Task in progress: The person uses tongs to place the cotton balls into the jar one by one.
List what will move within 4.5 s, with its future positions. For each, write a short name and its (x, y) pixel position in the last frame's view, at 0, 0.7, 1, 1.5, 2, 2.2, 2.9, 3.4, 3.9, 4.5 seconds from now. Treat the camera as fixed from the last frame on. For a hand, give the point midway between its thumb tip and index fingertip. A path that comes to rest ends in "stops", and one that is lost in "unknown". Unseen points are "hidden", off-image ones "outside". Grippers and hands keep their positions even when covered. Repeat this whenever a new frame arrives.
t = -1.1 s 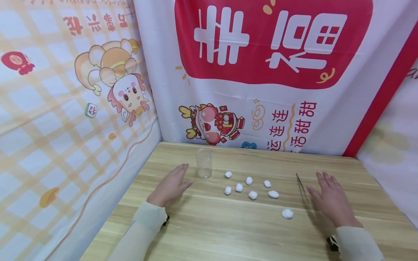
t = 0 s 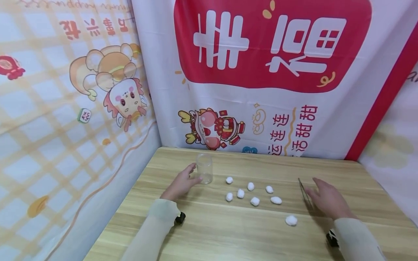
metal tweezers: (303, 192) (303, 190) (303, 189) (302, 188) (302, 188) (302, 187) (310, 188) (309, 185) stops
right hand: (305, 183) (300, 182) (299, 183) (297, 183) (298, 187) (299, 188) (303, 180) stops

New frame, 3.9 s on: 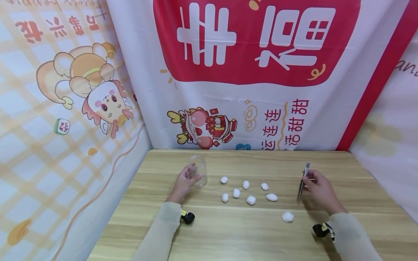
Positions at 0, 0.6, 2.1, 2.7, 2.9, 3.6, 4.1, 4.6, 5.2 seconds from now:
metal tweezers: (303, 181) (302, 183) (293, 191) stops
right hand: (300, 174) (299, 176) (290, 184) (288, 186) (287, 187) (289, 187) (290, 185) (288, 187) (286, 190)

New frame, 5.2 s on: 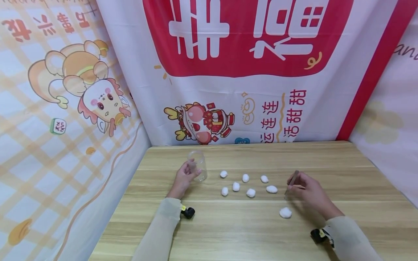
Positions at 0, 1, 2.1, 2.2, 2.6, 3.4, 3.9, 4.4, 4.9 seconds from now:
metal tweezers: (292, 183) (294, 185) (292, 191) (292, 191) (293, 190) (294, 185) (294, 179) (292, 170) (286, 161)
white cotton ball: (285, 212) (285, 212) (286, 214) (286, 214) (286, 212) (286, 207) (284, 201) (281, 192) (273, 181)
right hand: (285, 183) (287, 181) (286, 188) (287, 188) (287, 186) (288, 180) (288, 175) (286, 167) (280, 158)

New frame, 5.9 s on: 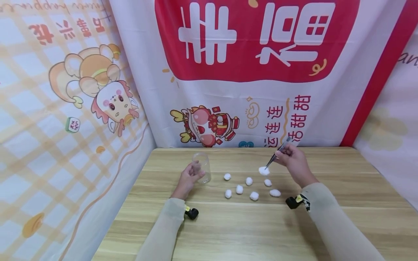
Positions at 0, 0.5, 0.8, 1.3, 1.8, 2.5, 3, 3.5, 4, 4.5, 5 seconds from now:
metal tweezers: (277, 153) (271, 149) (267, 146) (259, 145) (252, 145) (245, 141) (237, 138) (231, 137) (225, 138) (220, 140) (218, 143)
white cotton ball: (264, 171) (256, 166) (252, 163) (245, 161) (237, 161) (230, 155) (223, 152) (216, 151) (211, 151) (207, 154) (204, 158)
right hand: (273, 151) (266, 148) (262, 144) (254, 142) (247, 142) (241, 138) (234, 135) (227, 135) (222, 134) (217, 137) (214, 141)

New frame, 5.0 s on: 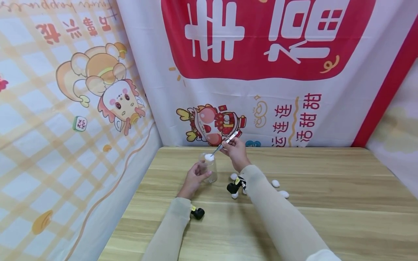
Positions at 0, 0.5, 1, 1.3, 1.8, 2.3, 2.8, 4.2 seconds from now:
metal tweezers: (225, 143) (224, 144) (226, 143) (227, 143) (228, 143) (232, 144) (236, 145) (250, 155)
white cotton ball: (210, 157) (208, 158) (210, 172) stops
right hand: (220, 140) (220, 141) (222, 141) (222, 140) (224, 139) (228, 140) (232, 142) (247, 151)

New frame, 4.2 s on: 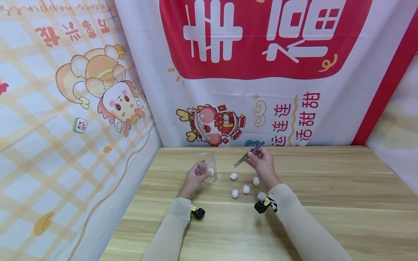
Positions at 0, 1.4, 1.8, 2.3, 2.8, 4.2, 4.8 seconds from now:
metal tweezers: (250, 154) (251, 166) (249, 170) (247, 173) (246, 176) (244, 177) (245, 172)
right hand: (246, 150) (248, 163) (245, 166) (242, 170) (241, 172) (240, 174) (241, 169)

